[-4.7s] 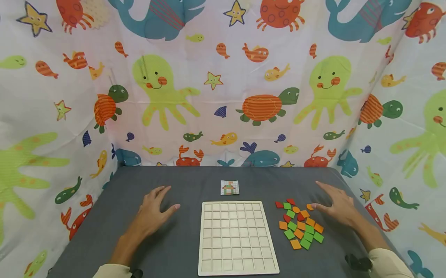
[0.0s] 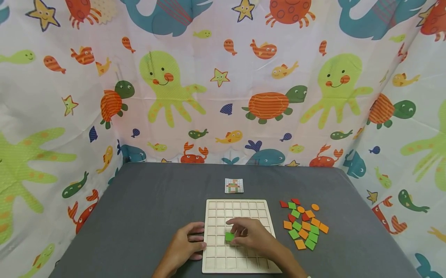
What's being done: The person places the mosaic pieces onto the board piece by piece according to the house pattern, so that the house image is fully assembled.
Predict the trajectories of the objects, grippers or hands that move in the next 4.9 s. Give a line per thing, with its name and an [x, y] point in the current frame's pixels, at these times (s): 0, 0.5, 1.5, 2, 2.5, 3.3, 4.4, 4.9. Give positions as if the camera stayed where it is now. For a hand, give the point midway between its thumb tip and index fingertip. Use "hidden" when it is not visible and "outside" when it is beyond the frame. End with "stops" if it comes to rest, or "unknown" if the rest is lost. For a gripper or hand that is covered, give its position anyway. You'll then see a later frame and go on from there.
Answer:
green square tile: [229, 237] [224, 239] [221, 240] stops
right hand: [230, 232] [224, 232] [223, 234] [240, 227] [263, 226] [287, 228] [291, 231] [291, 230]

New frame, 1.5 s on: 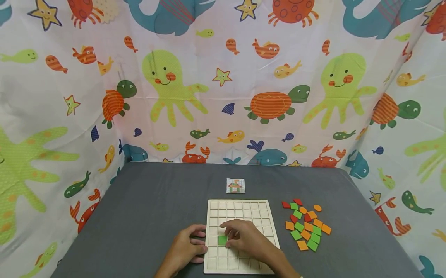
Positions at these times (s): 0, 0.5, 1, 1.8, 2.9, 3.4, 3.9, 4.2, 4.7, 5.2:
green square tile: [296, 235] [296, 235] [296, 235] [296, 235] [294, 237] [294, 236] [287, 233] [280, 231] [263, 233] [248, 235]
right hand: [225, 234] [242, 228] [265, 226] [289, 229] [294, 232] [293, 230] [287, 228] [280, 227] [264, 226] [250, 229]

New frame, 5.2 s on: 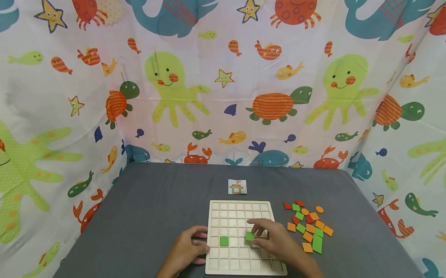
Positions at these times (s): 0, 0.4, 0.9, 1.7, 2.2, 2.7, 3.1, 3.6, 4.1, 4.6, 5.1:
green square tile: [250, 236] [239, 242] [230, 248] [225, 251] stops
right hand: [251, 230] [240, 236] [231, 243] [225, 245] [224, 247] [233, 242] [254, 232] [279, 225] [295, 222] [300, 222] [300, 223]

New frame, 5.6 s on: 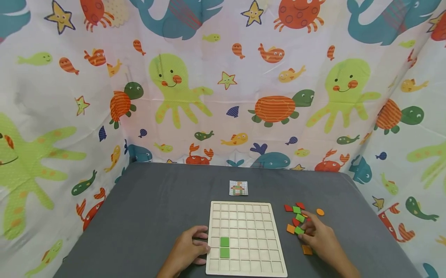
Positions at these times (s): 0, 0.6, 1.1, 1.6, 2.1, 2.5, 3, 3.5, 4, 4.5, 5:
green square tile: [299, 231] [281, 231] [260, 237] [243, 244] [231, 256] [226, 261] stops
right hand: [301, 222] [282, 223] [260, 227] [243, 235] [230, 247] [224, 252] [223, 259] [229, 255] [250, 239] [270, 225] [285, 219]

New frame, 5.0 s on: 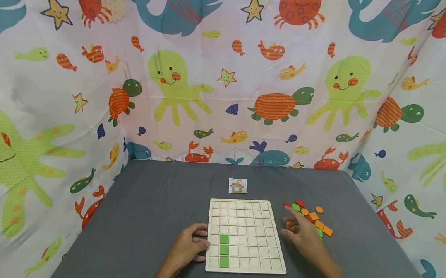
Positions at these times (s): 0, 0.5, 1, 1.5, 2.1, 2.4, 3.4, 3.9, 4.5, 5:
orange square tile: [290, 226] [290, 226] [289, 228] [289, 230] [280, 231] [273, 233] [249, 248] [239, 255] [235, 260] [235, 262]
right hand: [284, 217] [291, 219] [291, 222] [290, 222] [280, 222] [274, 225] [248, 238] [237, 247] [233, 251] [234, 252]

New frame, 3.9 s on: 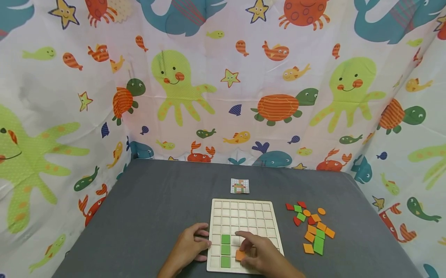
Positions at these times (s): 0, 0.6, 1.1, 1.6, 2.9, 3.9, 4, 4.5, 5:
orange square tile: [309, 249] [309, 249] [309, 249] [309, 249] [309, 249] [308, 249] [308, 249] [302, 248] [287, 248]
right hand: [239, 247] [235, 251] [236, 252] [248, 248] [293, 237] [306, 242] [307, 242] [302, 240] [286, 241]

